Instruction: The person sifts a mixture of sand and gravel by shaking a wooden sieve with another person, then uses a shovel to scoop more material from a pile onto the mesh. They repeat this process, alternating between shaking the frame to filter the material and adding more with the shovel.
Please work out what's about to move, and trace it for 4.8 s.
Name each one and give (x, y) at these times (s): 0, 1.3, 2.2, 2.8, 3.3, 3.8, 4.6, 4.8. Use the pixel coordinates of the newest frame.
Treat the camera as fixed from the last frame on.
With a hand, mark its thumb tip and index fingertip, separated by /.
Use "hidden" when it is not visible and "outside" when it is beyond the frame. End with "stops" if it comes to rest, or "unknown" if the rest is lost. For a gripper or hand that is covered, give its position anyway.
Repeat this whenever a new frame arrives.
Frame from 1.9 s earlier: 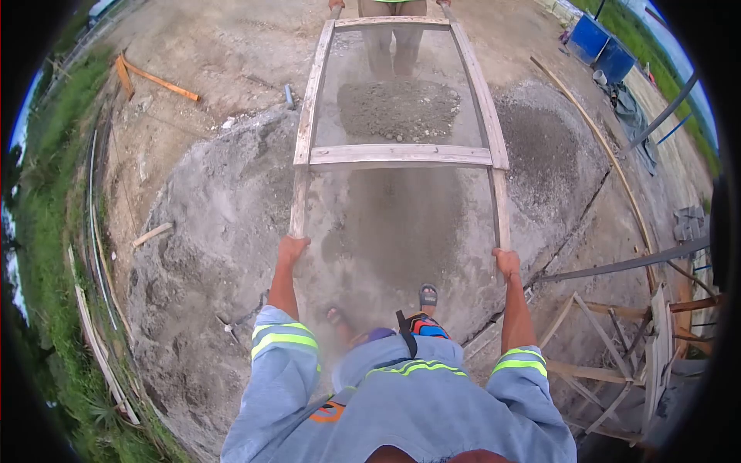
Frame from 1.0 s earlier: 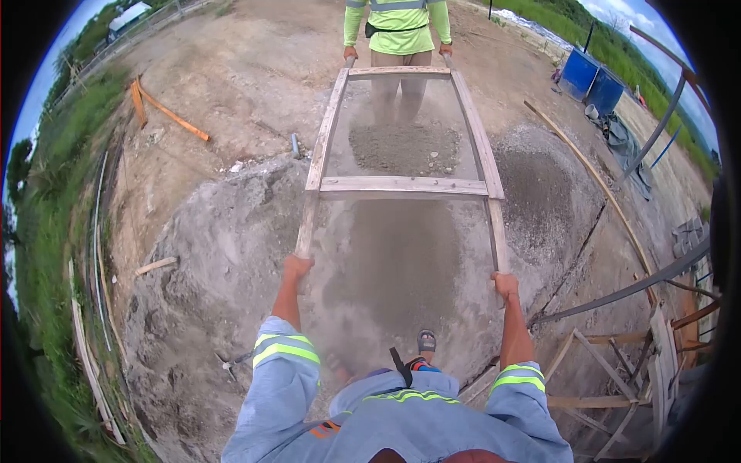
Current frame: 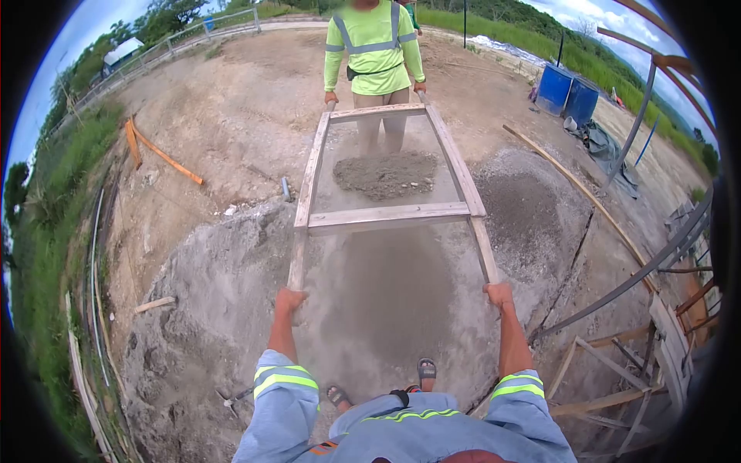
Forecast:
wooden-framed mesh sieve: (384, 160) hidden (393, 219) (391, 201) (388, 178) (398, 218) (396, 213) (401, 224)

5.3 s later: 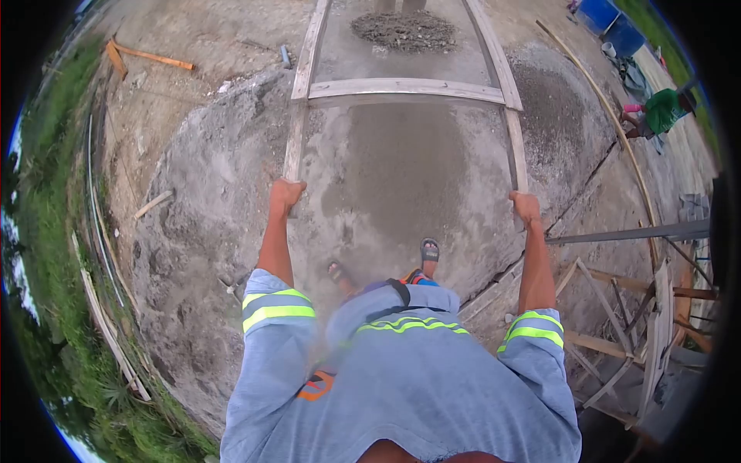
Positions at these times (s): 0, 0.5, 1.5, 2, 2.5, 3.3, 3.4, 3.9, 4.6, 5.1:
wooden-framed mesh sieve: (403, 32) (415, 64) (410, 38) (415, 71) (406, 18) (407, 37) (405, 20) (419, 75) (419, 48) (389, 38)
left hand: (303, 189)/(295, 192) (318, 247)/(308, 249) (314, 203)/(306, 207) (319, 269)/(311, 270) (299, 174)/(290, 176) (305, 206)/(298, 211) (297, 176)/(289, 181) (317, 275)/(305, 276) (317, 218)/(310, 222) (248, 194)/(240, 197)
right hand: (511, 198)/(514, 205) (495, 259)/(499, 263) (503, 216)/(508, 221) (494, 274)/(498, 278) (514, 184)/(519, 188) (503, 218)/(505, 223) (512, 188)/(513, 193) (493, 281)/(496, 286) (502, 224)/(510, 229) (445, 200)/(450, 206)

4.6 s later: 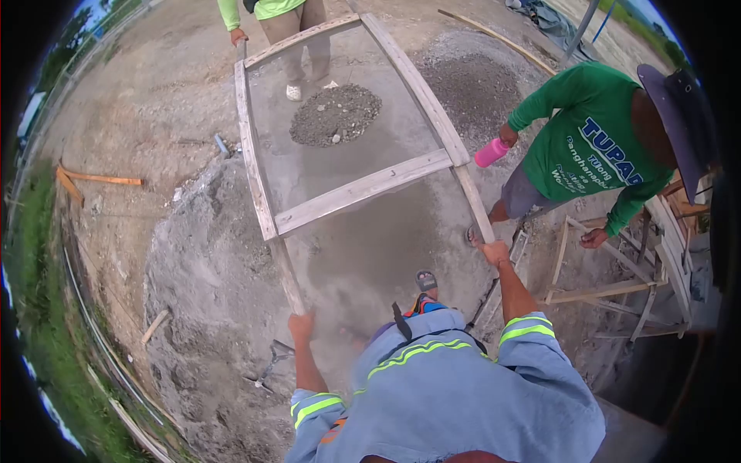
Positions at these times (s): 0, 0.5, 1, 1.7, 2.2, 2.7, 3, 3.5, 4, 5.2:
wooden-framed mesh sieve: (339, 116) (293, 123) (293, 108) (355, 74) (337, 138) (371, 185) (345, 205) (344, 166) stops
metal shovel with black D-handle: (269, 369) (269, 369) (269, 369) (269, 369) (269, 369) (269, 369) (269, 369) (271, 368) (284, 367) (337, 322)
left hand: (311, 311)/(307, 315) (241, 314)/(234, 317) (233, 295)/(223, 298) (361, 216)/(346, 215) (310, 269)/(302, 269) (334, 275)/(324, 277) (332, 293)/(322, 294) (303, 394)/(311, 393) (261, 372)/(265, 370) (320, 306)/(322, 309)
right hand: (481, 244)/(490, 243) (420, 250)/(427, 251) (400, 242)/(404, 245) (486, 171)/(490, 173) (436, 228)/(440, 229) (429, 240)/(433, 239) (414, 245)/(418, 244) (281, 351)/(283, 349) (286, 342)/(289, 344) (451, 315)/(450, 320)

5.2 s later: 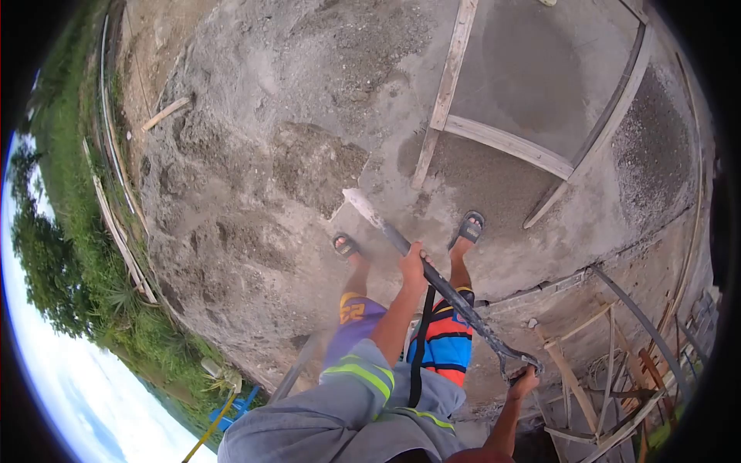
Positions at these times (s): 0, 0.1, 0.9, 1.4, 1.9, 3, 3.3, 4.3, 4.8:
metal shovel with black D-handle: (411, 252) (438, 248) (530, 138) (492, 178) (287, 218) (377, 235) (448, 229) (459, 234) (236, 241)
left hand: (420, 241)/(419, 246) (454, 236)/(453, 242) (575, 158)/(554, 143) (521, 221)/(512, 214) (266, 203)/(268, 205) (379, 224)/(379, 226) (481, 226)/(476, 227) (481, 242)/(472, 234) (242, 247)/(250, 242)
right hand: (530, 364)/(525, 369) (539, 373)/(533, 379) (518, 327)/(515, 332) (586, 362)/(579, 370) (331, 225)/(331, 231) (514, 297)/(509, 308) (561, 347)/(552, 355) (602, 345)/(593, 353) (242, 240)/(246, 241)

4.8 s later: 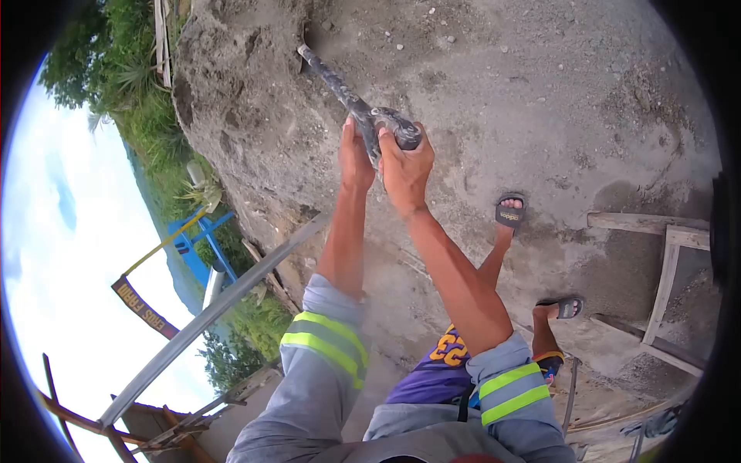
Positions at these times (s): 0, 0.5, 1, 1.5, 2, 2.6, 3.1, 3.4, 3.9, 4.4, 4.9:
wooden-framed mesh sieve: (692, 295) (692, 295) (648, 326) (680, 359) hidden hidden hidden hidden hidden hidden hidden
left hand: (363, 126)/(380, 124) (554, 249)/(554, 242) (623, 229)/(623, 209) (597, 314)/(603, 296) (544, 388)/(542, 367) (531, 410)/(524, 393) outside/(598, 453) (550, 440)/(550, 427) outside/(581, 455) (519, 431)/(520, 418) unknown
right hand: (399, 139)/(404, 146) (574, 296)/(569, 297) (610, 325)/(610, 325) (582, 389)/(581, 386) (541, 443)/(541, 437) (539, 453)/(537, 448) outside outside/(551, 458) outside outside/(533, 460) outside

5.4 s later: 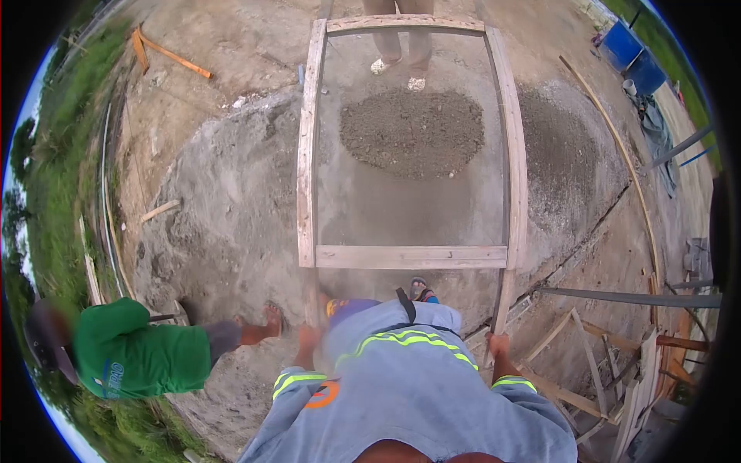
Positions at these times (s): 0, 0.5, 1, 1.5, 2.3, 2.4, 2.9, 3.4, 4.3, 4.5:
wooden-framed mesh sieve: (409, 133) (410, 99) (414, 116) (407, 129) (389, 121) (397, 137) (387, 67) (412, 138) (416, 138) (405, 105)
left hand: (320, 322)/(315, 325) (314, 259)/(306, 258) (320, 297)/(311, 298) (315, 311)/(308, 310) (321, 300)/(309, 296) (323, 323)/(313, 316) (307, 244)/(296, 243) (323, 336)/(316, 333) (327, 336)/(319, 332) (315, 287)/(306, 286)
right hand: (489, 330)/(492, 333) (509, 261)/(512, 265) (496, 305)/(499, 309) (488, 321)/(491, 326) (496, 305)/(503, 305) (491, 318)/(498, 319) (513, 251)/(514, 255) (489, 336)/(494, 337) (491, 330)/(497, 332) (496, 297)/(504, 298)

